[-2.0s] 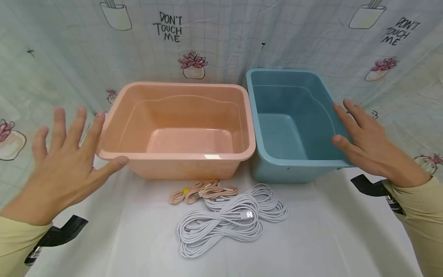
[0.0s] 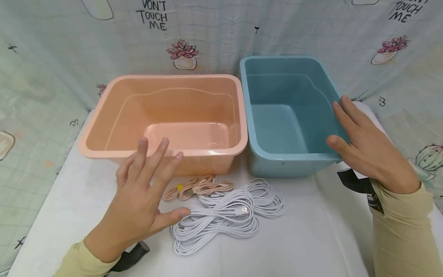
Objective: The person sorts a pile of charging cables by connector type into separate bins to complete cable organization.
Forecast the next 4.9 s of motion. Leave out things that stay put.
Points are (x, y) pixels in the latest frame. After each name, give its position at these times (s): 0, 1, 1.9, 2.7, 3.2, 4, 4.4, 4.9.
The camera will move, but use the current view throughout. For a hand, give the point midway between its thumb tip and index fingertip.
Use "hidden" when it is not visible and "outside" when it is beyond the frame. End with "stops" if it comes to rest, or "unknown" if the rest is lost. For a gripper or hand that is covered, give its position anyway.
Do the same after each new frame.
coiled white USB cable: (213, 213) (213, 213) (213, 213) (213, 213) (213, 213) (217, 214) (215, 220) (228, 213)
left hand: (181, 184) (225, 214) (215, 217) (212, 219) (211, 218) (211, 215) (209, 220) (221, 214)

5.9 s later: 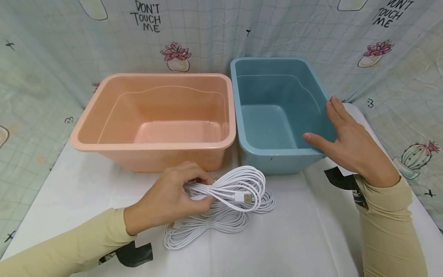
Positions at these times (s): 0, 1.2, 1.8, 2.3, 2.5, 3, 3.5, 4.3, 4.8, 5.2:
coiled white USB cable: (212, 190) (236, 152) (256, 114) (272, 89) (282, 82) (292, 70) (285, 83) (281, 91) (271, 127) (271, 127)
left hand: (210, 194) (235, 156) (257, 118) (273, 93) (283, 85) (292, 74) (286, 86) (282, 93) (284, 88) (284, 88)

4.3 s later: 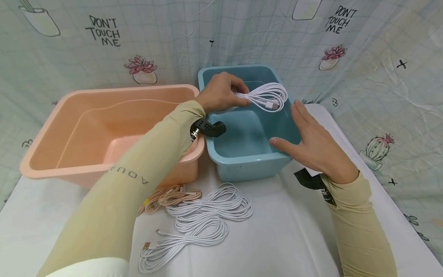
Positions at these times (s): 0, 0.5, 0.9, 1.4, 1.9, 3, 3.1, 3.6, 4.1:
coiled white USB cable: (248, 97) (241, 132) stops
left hand: (248, 98) (249, 94) (249, 94) (252, 89) (251, 84) (221, 120) (217, 130) (209, 203) (193, 226)

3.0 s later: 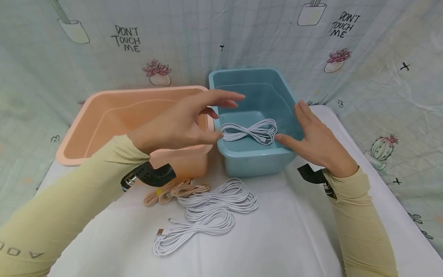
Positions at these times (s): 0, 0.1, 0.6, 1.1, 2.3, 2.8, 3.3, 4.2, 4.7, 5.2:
left hand: (231, 117) (228, 126) (219, 190) (204, 214) (199, 230) (199, 233) (201, 234) (199, 235) stops

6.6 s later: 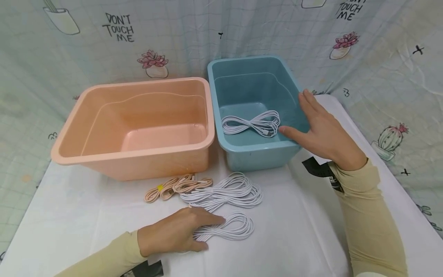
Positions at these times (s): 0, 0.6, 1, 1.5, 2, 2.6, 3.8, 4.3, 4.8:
coiled white USB cable: (211, 230) (213, 232) (214, 232) (215, 231) (216, 233) (215, 230) (212, 199) (213, 184) (213, 165)
left hand: (215, 235) (217, 233) (218, 233) (219, 232) (220, 233) (220, 230) (210, 201) (214, 185) (214, 169)

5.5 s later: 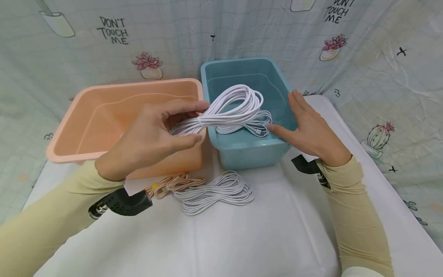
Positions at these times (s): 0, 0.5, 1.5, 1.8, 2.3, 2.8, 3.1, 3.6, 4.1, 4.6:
coiled white USB cable: (204, 121) (212, 95) (232, 83) (233, 83) (237, 84) (249, 80) (249, 84) (248, 89) (248, 128) (248, 128)
left hand: (205, 121) (213, 97) (231, 84) (232, 84) (236, 85) (249, 80) (251, 83) (248, 86) (240, 74) (220, 80)

